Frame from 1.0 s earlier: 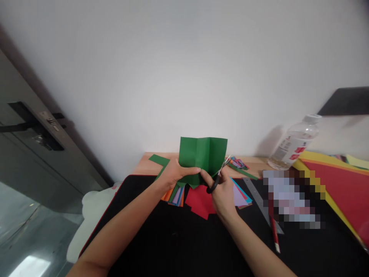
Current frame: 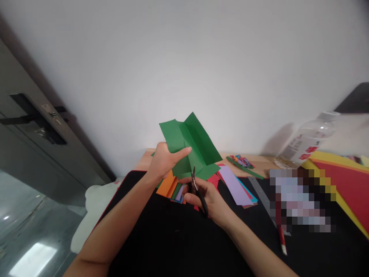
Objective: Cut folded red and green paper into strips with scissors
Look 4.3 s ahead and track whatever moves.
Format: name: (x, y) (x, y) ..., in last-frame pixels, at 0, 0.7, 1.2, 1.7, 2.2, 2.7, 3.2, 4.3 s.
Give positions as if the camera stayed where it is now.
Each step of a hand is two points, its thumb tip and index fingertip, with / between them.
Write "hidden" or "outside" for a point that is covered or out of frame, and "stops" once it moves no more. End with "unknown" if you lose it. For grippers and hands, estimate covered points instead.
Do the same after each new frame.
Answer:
right hand: (183, 198)/(180, 185) (182, 198)/(182, 188) (181, 201)/(182, 188) (180, 201)/(182, 188) (180, 200)/(181, 189) (181, 198)/(182, 190) stops

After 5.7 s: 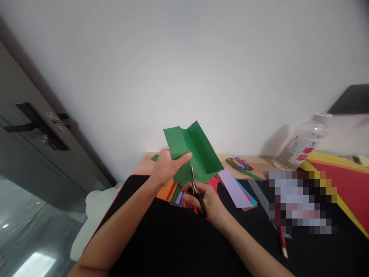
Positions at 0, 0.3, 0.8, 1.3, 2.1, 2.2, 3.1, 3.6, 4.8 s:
creased green paper sheet: (193, 152) (193, 151) (193, 151) (196, 154) (196, 154) (196, 154) (193, 160) stops
left hand: (192, 154)/(187, 157) (192, 154)/(187, 157) (192, 154)/(188, 156) (195, 158)/(188, 164) (195, 157)/(187, 164) (195, 156)/(187, 164) (191, 153)/(187, 153) stops
right hand: (180, 197)/(183, 194) (180, 196)/(183, 195) (179, 196)/(184, 196) (179, 198)/(187, 195) (180, 196)/(183, 193) (180, 196)/(184, 194) (177, 202)/(182, 197) (181, 196)/(178, 187) (180, 196)/(186, 197)

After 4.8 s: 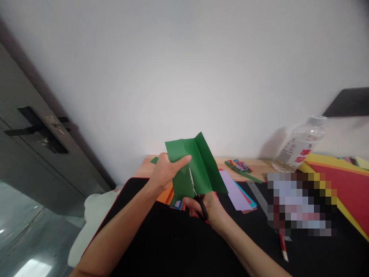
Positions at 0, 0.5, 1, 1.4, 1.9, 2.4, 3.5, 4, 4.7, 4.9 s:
creased green paper sheet: (194, 165) (189, 147) (184, 169) (189, 180) (194, 163) (198, 162) (184, 152) stops
black-handled scissors: (196, 196) (208, 181) (210, 181) (219, 177) (219, 178) (230, 178) (195, 194) stops
left hand: (192, 157)/(189, 157) (181, 144)/(174, 165) (158, 134)/(183, 141) (187, 182)/(190, 156) (200, 168)/(194, 156) (207, 176)/(204, 163) (191, 157)/(186, 149) stops
right hand: (180, 199)/(187, 200) (195, 181)/(193, 180) (195, 181)/(198, 175) (204, 174)/(209, 171) (205, 174)/(209, 167) (214, 169)/(220, 164) (181, 205)/(179, 193) (180, 207)/(180, 195) (181, 204)/(180, 195) (180, 203)/(180, 195)

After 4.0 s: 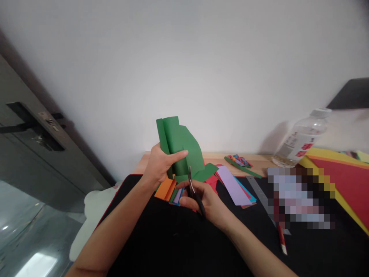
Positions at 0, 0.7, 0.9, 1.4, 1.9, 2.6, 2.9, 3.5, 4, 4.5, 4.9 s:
left hand: (189, 152)/(181, 144) (188, 153)/(182, 143) (188, 153)/(181, 143) (189, 153)/(182, 143) (189, 153)/(182, 144) (189, 153)/(182, 144) (189, 153)/(182, 143) (190, 154)/(185, 150) stops
right hand: (177, 204)/(177, 192) (178, 200)/(178, 192) (178, 200)/(178, 192) (178, 201)/(178, 192) (178, 201)/(179, 194) (179, 200)/(181, 197) (179, 200)/(182, 198) (179, 198)/(179, 188) (180, 197)/(180, 191) stops

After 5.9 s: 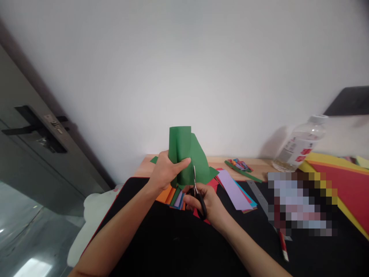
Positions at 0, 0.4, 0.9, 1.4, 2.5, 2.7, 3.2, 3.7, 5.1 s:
creased green paper sheet: (190, 155) (190, 157) (190, 157) (192, 159) (196, 160) (198, 161) stops
left hand: (193, 160)/(187, 160) (194, 161)/(188, 162) (194, 161)/(188, 162) (195, 163)/(188, 164) (197, 166)/(191, 166) (199, 167)/(193, 166) (200, 167)/(194, 166) (200, 167)/(194, 167) (201, 169)/(197, 165)
right hand: (181, 197)/(183, 194) (180, 200)/(184, 196) (181, 198)/(184, 196) (180, 199)/(188, 199) (182, 195)/(190, 193) (184, 192)/(189, 188) (185, 192)/(186, 183) (183, 192)/(187, 189) unknown

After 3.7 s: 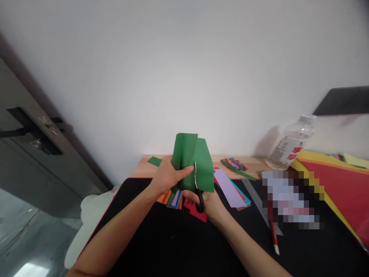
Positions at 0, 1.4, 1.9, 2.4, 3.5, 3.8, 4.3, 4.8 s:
creased green paper sheet: (193, 162) (194, 163) (195, 163) (196, 164) (177, 167) (180, 175) (183, 168) (174, 166)
black-handled scissors: (197, 189) hidden (197, 187) (198, 187) (199, 186) (194, 191) (207, 181) (201, 184)
left hand: (195, 168)/(189, 167) (196, 169)/(192, 165) (196, 170)/(193, 166) (197, 170)/(193, 167) (177, 157)/(175, 157) (173, 168)/(174, 165) (163, 159)/(176, 162) (180, 175)/(181, 165)

